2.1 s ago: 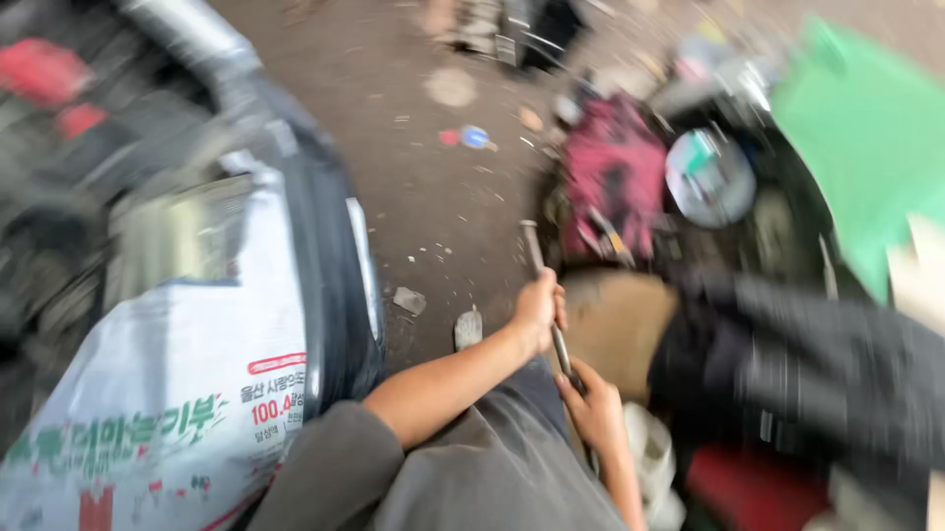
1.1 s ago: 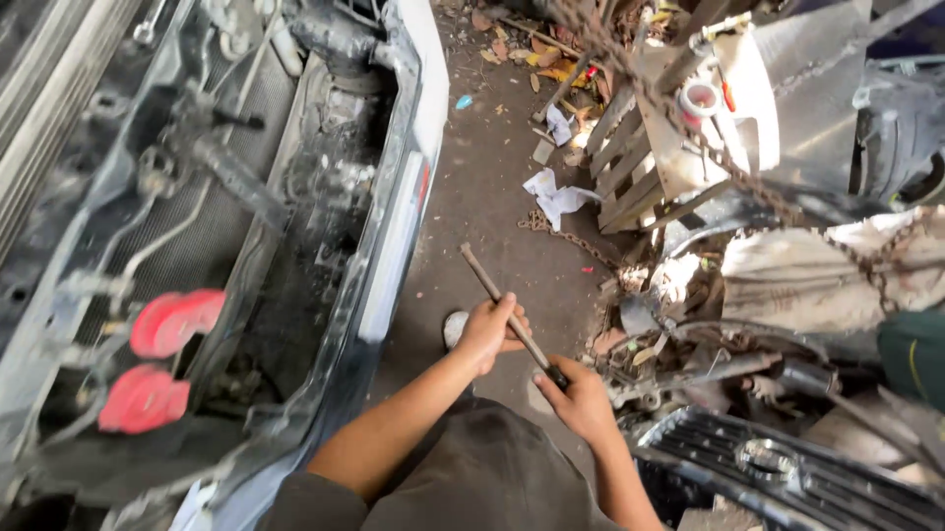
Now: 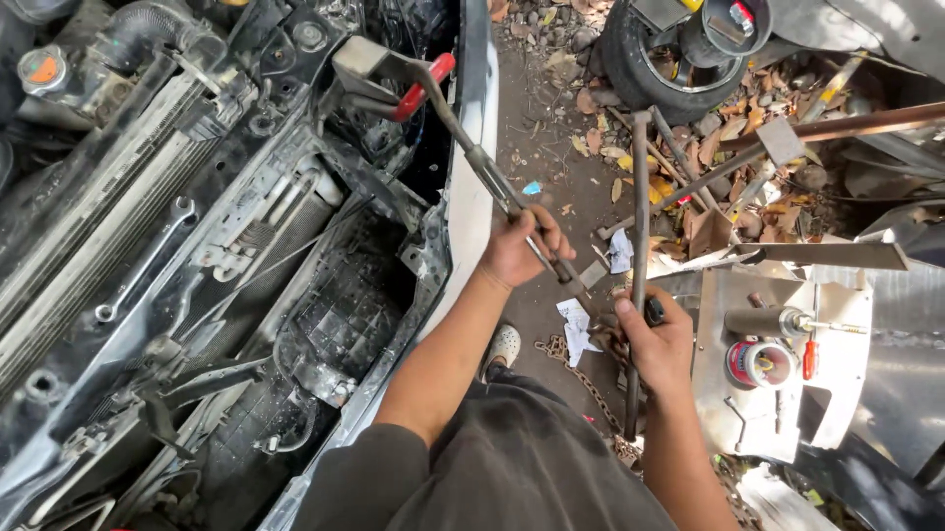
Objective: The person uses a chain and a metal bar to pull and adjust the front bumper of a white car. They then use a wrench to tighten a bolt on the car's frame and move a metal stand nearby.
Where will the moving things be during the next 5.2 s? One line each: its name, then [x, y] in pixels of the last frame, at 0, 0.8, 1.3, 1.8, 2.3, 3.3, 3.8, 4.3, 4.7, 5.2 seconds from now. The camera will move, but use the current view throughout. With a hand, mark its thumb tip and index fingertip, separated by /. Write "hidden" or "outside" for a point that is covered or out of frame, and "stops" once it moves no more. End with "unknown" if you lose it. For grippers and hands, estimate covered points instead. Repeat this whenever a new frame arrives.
long rusty metal bar: [639, 274] [633, 279] [619, 274] [637, 277] [604, 281] hidden hidden [424, 461] [428, 510] outside
small black handheld gadget: [653, 310] [637, 309] [626, 305] [635, 319] [617, 307] hidden hidden hidden hidden hidden
left hand: [524, 216]/[547, 223] [500, 223]/[540, 199] [521, 236]/[524, 218] [520, 212]/[539, 199] [510, 202]/[544, 213] [541, 204]/[562, 196] [551, 319]/[555, 289] [439, 464]/[456, 467] [439, 519]/[430, 514] outside
right hand: [622, 305]/[621, 297] [612, 295]/[613, 295] [599, 291]/[605, 290] [609, 303]/[610, 302] [586, 300]/[597, 298] unknown

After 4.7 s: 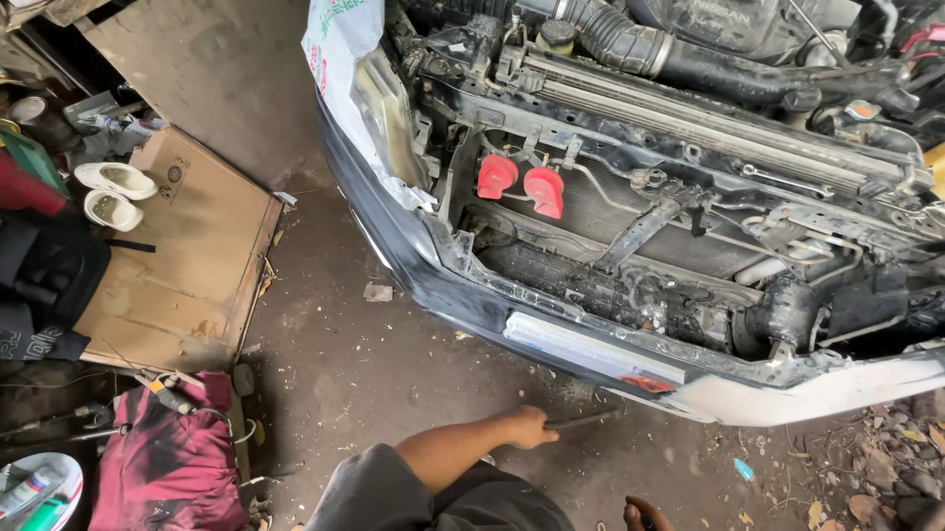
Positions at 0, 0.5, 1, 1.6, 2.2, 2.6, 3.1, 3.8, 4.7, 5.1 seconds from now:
long rusty metal bar: [554, 425] [484, 462] [518, 481] [651, 228] [718, 131] [825, 397] outside outside outside outside
small black handheld gadget: hidden hidden hidden hidden hidden [766, 423] outside hidden hidden hidden
left hand: [558, 436]/[541, 429] [502, 473]/[483, 471] [525, 498]/[509, 486] [697, 239]/[711, 223] [721, 130]/[749, 124] [836, 396]/[860, 408] outside outside outside outside
right hand: [633, 499]/[635, 495] outside outside outside [662, 462]/[660, 462] [747, 400]/[769, 390] outside outside outside outside

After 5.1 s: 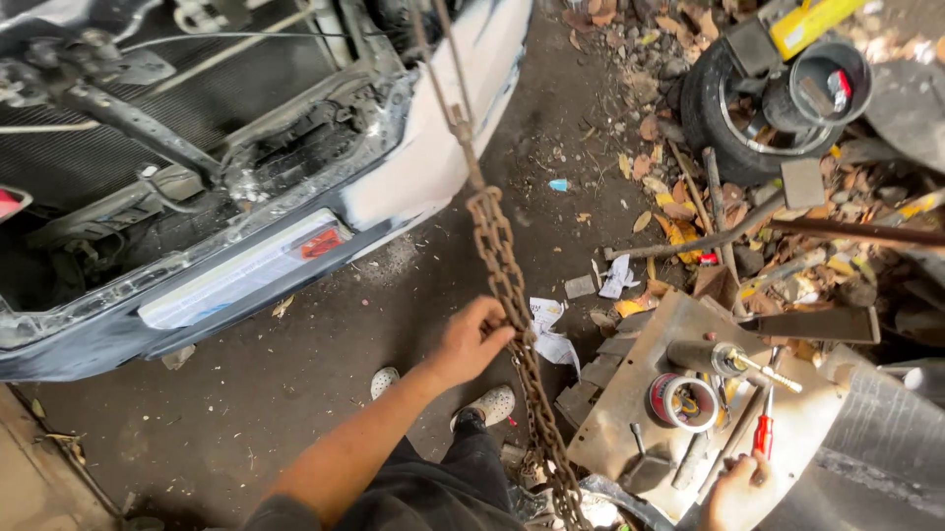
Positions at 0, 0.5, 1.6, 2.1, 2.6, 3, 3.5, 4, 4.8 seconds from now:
small black handheld gadget: hidden [522, 370] hidden [401, 167] [479, 297] [535, 284] [582, 287] [576, 200] outside
left hand: [506, 330]/[494, 316] [310, 404]/[301, 394] [307, 307]/[300, 309] [333, 322]/[330, 317] [377, 364]/[377, 361] [448, 334]/[446, 332] [504, 252]/[503, 248] [522, 186]/[515, 183] outside
right hand: [747, 459]/[754, 451] [509, 348]/[516, 332] outside [387, 157]/[389, 150] [470, 289]/[469, 289] [519, 277]/[520, 276] [576, 280]/[574, 280] [624, 242]/[622, 241] outside

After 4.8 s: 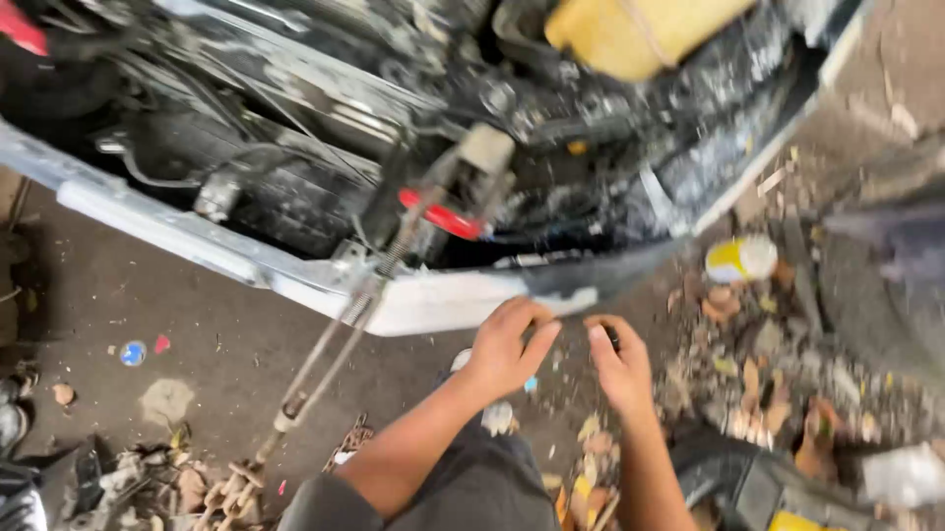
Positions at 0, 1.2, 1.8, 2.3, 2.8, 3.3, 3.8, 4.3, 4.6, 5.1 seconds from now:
silver combination wrench: [266, 12] [289, 60] [238, 299] [428, 345] outside outside outside stops
T-handle socket wrench: hidden hidden outside [336, 89] [331, 373] outside outside outside [415, 473] [449, 296]
left hand: [554, 328]/[545, 324] [266, 86]/[262, 58] [239, 323]/[225, 299] [433, 376]/[425, 348] outside outside outside outside [436, 515]/[435, 503] [432, 372]/[405, 340]
right hand: [594, 330]/[587, 325] [422, 28]/outside outside unknown

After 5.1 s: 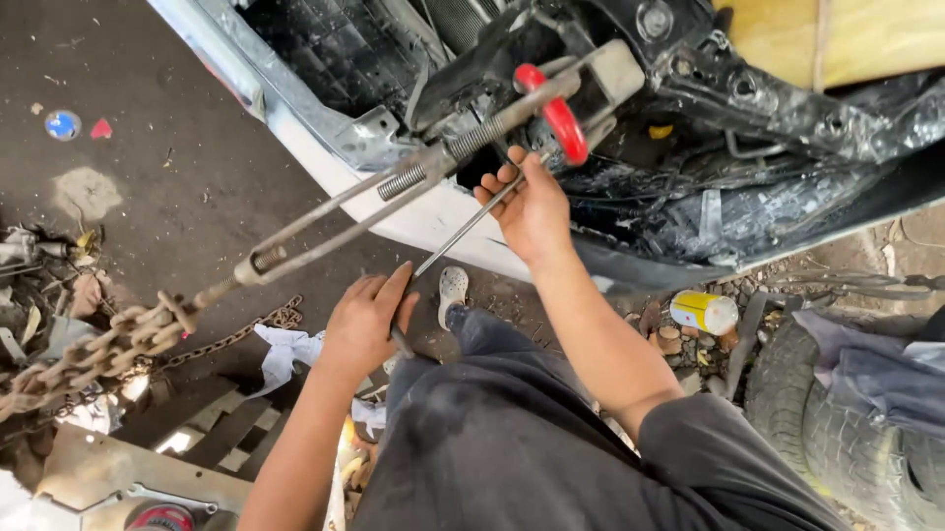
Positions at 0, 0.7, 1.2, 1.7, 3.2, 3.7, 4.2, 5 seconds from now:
T-handle socket wrench: [465, 230] [499, 183] [493, 192] [497, 209] [473, 190] [490, 181] [474, 208] [487, 191]
left hand: [415, 304]/[401, 257] [427, 234]/[435, 198] [432, 235]/[438, 200] [462, 225]/[467, 213] [491, 296]/[495, 278] [495, 307]/[461, 292] [450, 244]/[445, 267] [395, 175]/[418, 202]
right hand: [536, 155]/[516, 158] [596, 105]/[584, 87] [602, 111]/[587, 90] [589, 128]/[567, 117] [360, 224]/[363, 199] [368, 232]/[370, 219] [392, 283]/[390, 268] [413, 266]/[413, 271]

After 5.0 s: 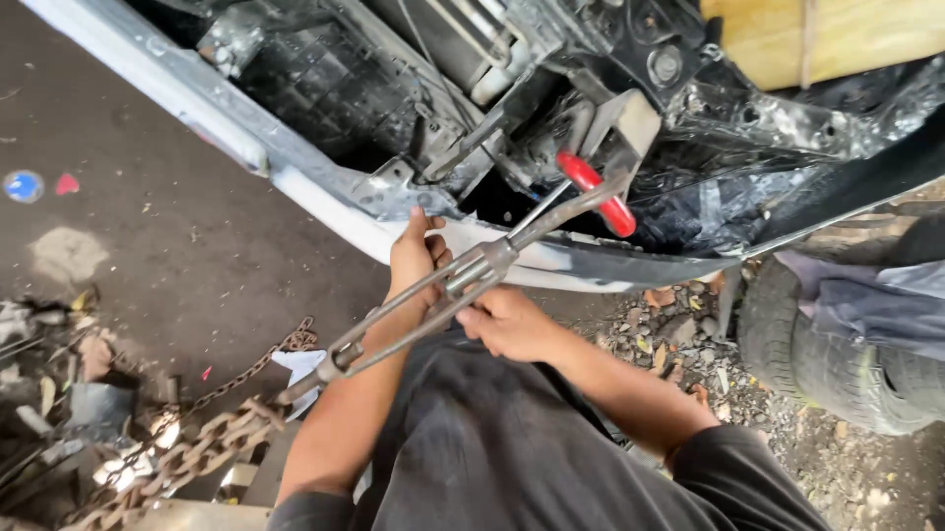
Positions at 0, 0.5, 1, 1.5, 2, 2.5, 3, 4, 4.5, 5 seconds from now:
T-handle socket wrench: [517, 230] [546, 229] [514, 253] [499, 264] [513, 243] [527, 242] [542, 240] [508, 255] [510, 256] [522, 249]
left hand: [423, 224]/[447, 243] [478, 308]/[486, 273] [482, 282]/[494, 254] [482, 276]/[488, 243] [494, 280]/[497, 259] [525, 266]/[526, 250] [448, 246]/[455, 249] [469, 270]/[489, 267] [489, 342]/[464, 304] [483, 314]/[490, 273]
right hand: [463, 313]/[460, 314] [498, 311]/[487, 300] [499, 335]/[486, 273] [533, 310]/[502, 310] [511, 305]/[515, 283] [511, 275]/[507, 257] [501, 329]/[499, 336] [473, 307]/[485, 256] [485, 317]/[475, 309] [484, 341]/[477, 307]

